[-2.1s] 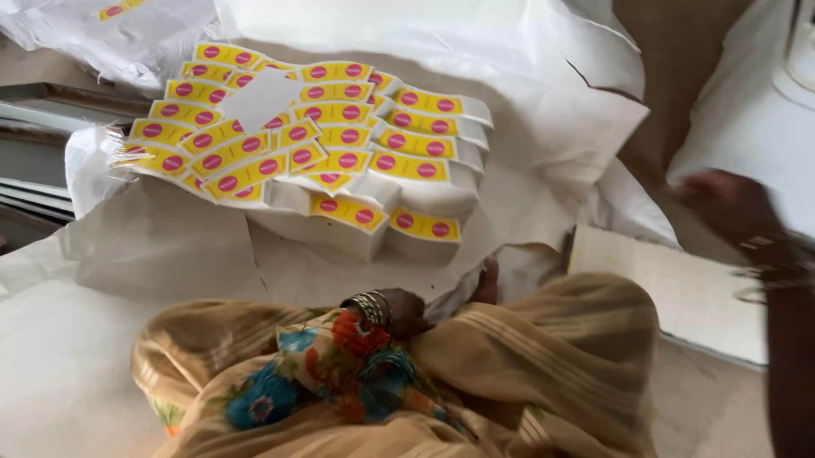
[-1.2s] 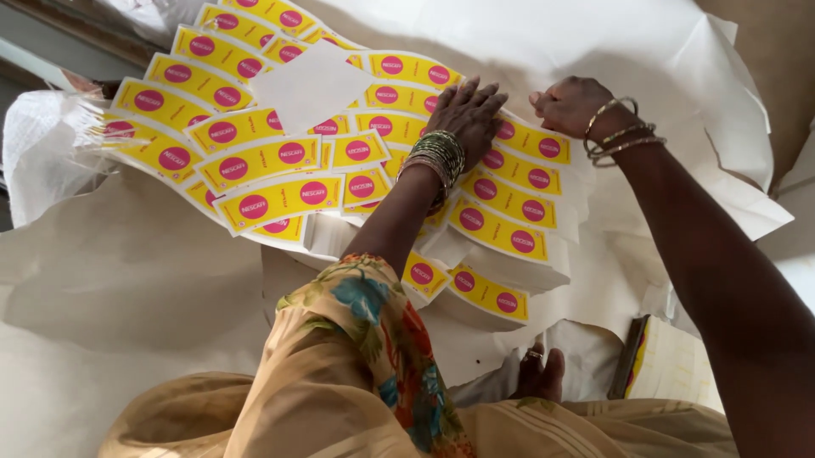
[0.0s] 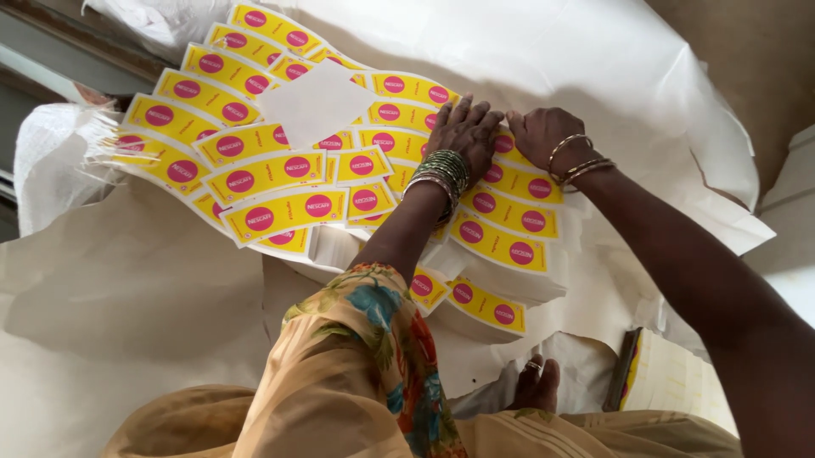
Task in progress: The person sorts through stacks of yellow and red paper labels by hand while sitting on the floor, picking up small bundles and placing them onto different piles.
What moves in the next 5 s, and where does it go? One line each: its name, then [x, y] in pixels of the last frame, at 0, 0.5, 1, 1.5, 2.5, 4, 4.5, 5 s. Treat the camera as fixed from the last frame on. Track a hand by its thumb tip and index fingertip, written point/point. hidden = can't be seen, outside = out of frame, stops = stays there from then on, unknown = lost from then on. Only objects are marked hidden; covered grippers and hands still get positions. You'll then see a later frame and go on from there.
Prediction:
bundle of yellow and red paper labels: [512, 200] [504, 201] [504, 201] [500, 200] [499, 201] [495, 202] [493, 204] [487, 200]
left hand: [492, 135]/[499, 112] [487, 132]/[491, 111] [489, 133]/[493, 107] [465, 103]/[473, 82] [469, 178]/[463, 137] [476, 145]/[468, 111] [482, 117]/[470, 110] [478, 122]/[476, 119]
right hand: [518, 112]/[537, 142] [527, 133]/[542, 148] [507, 110]/[544, 130] [508, 117]/[523, 147] [507, 119]/[526, 135] [499, 118]/[510, 147] [490, 113]/[501, 142] [492, 112]/[500, 143]

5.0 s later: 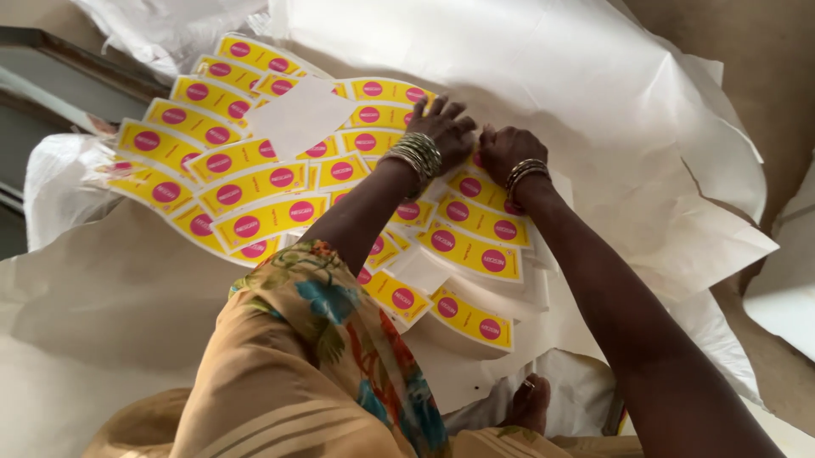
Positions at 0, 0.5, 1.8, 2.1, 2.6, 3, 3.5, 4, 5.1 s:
bundle of yellow and red paper labels: [484, 211] [478, 211] [485, 208] [483, 211] [495, 215] [497, 226] [493, 233] [498, 224] [665, 298]
left hand: [471, 136]/[471, 133] [462, 166]/[471, 127] [466, 150]/[468, 124] [467, 145]/[470, 123] [472, 140]/[472, 117] [450, 208]/[448, 180] [442, 196]/[458, 165] [445, 184]/[449, 171] [434, 209]/[435, 177]
right hand: [486, 125]/[496, 155] [486, 125]/[497, 155] [489, 127]/[498, 157] [496, 117]/[500, 151] [481, 238]/[483, 197] [484, 286]/[484, 241] [490, 290]/[486, 244] [496, 271]/[494, 250] [653, 314]/[665, 293]

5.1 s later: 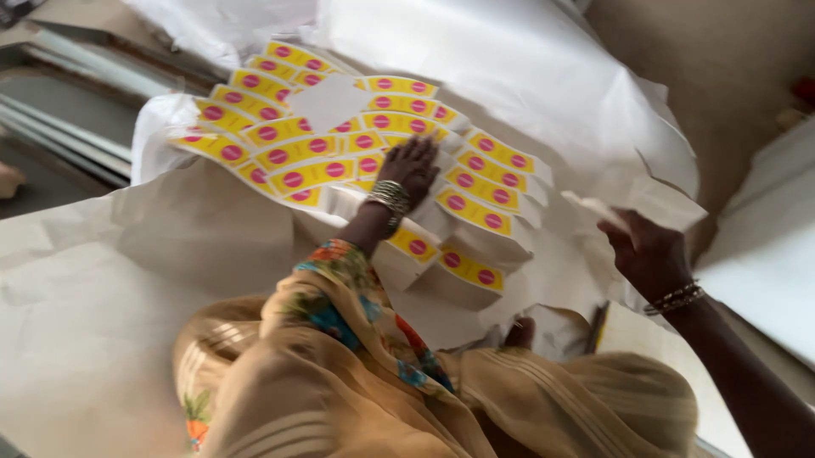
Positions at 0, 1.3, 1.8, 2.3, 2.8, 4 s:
bundle of yellow and red paper labels: [611, 216] [513, 270] [476, 278] [462, 220] [438, 160] [448, 153]
left hand: [434, 169]/[435, 145] [473, 263]/[476, 259] [469, 265]/[483, 267] [455, 230]/[449, 200] [408, 168]/[402, 151] [448, 158]/[438, 144]
right hand: [603, 228]/[611, 213] [561, 282]/[539, 257] [522, 289]/[539, 226] [481, 227]/[481, 201] [451, 170]/[445, 148] [463, 170]/[468, 145]

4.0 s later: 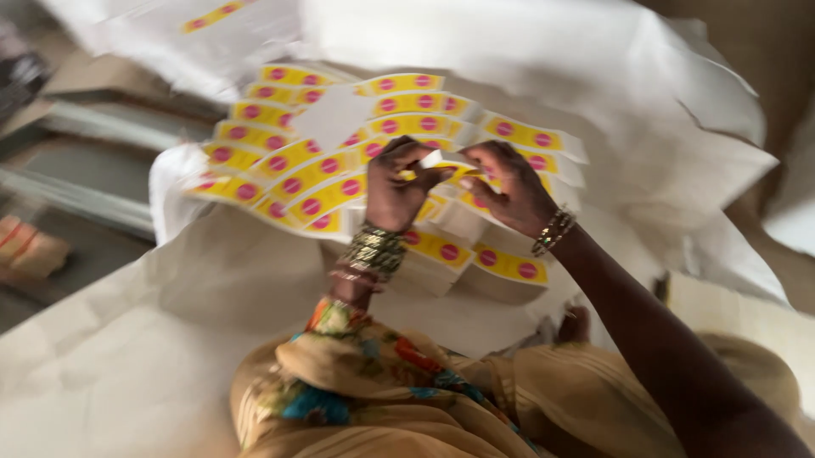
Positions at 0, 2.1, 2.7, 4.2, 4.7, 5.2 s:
bundle of yellow and red paper labels: [446, 165] outside hidden hidden hidden hidden
bundle of yellow and red paper labels: [525, 153] [525, 153] [525, 153] [491, 147] [489, 88] [485, 139]
left hand: [447, 170]/[433, 157] [464, 237]/[474, 235] [486, 233]/[485, 211] [470, 126]/[459, 102] [463, 156]/[450, 109] [454, 136]/[448, 114]
right hand: [465, 179]/[466, 152] outside [627, 160]/[630, 152] [493, 185]/[474, 160] [473, 159]/[476, 160] [497, 178]/[479, 158]

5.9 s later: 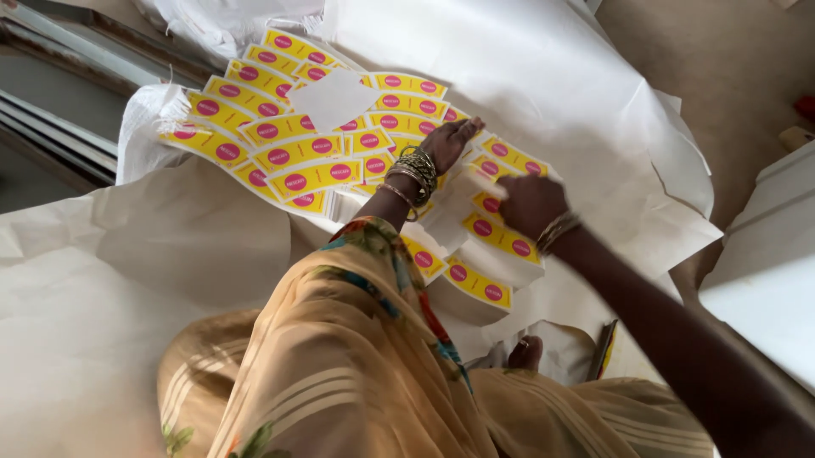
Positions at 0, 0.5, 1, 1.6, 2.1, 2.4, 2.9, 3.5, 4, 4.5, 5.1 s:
bundle of yellow and red paper labels: [507, 168] [490, 181] [490, 182] [487, 183] [526, 156] [501, 203] [527, 214] [525, 287] [527, 296] [481, 281] [478, 277]
left hand: [476, 118]/[479, 124] [483, 144]/[488, 156] [474, 156]/[487, 139] [475, 157]/[483, 151] [479, 152]/[481, 152] [477, 168]/[488, 163] [486, 147]/[490, 136] [484, 272]/[488, 280] [459, 270]/[457, 273] [481, 306]/[474, 284] [447, 274]/[472, 263]
right hand: [506, 205]/[503, 190] [496, 207]/[499, 196] [502, 209]/[499, 193] [498, 208]/[495, 189] [534, 174]/[537, 155] [515, 234]/[509, 216] [548, 243]/[557, 218] [547, 296]/[549, 279] [604, 326]/[592, 307] [494, 314]/[511, 300] [486, 287]/[502, 265]

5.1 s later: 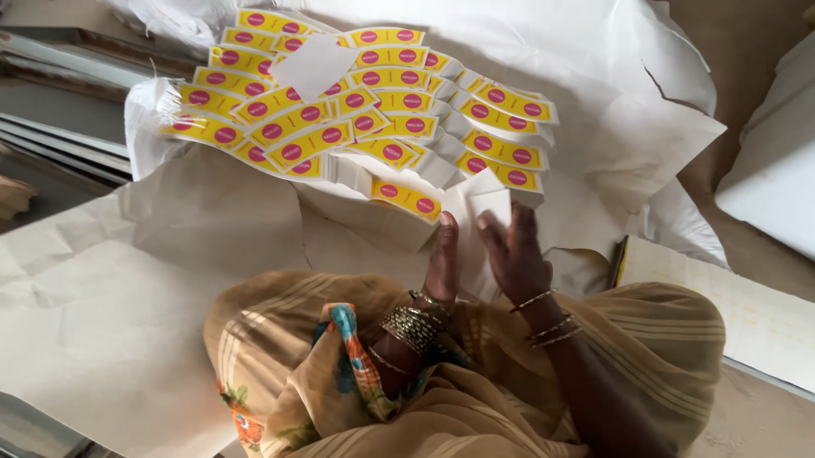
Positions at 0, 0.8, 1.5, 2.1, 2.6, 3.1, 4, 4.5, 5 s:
bundle of yellow and red paper labels: [476, 216] [474, 224] [529, 124] [404, 109] [407, 78] [405, 108] [413, 98] [534, 137] outside
left hand: [445, 218]/[470, 205] [490, 235]/[481, 210] [524, 121]/[533, 80] [385, 120]/[376, 78] [387, 120]/[373, 89] [386, 126]/[376, 95] [416, 103]/[394, 80] [526, 188]/[548, 153] [506, 260]/[515, 238]
right hand: [483, 221]/[496, 199] [485, 269]/[491, 241] [514, 162]/[528, 123] [427, 117]/[421, 81] [423, 76]/[416, 31] [428, 124]/[416, 79] [428, 128]/[435, 90] [562, 126]/[528, 134] outside

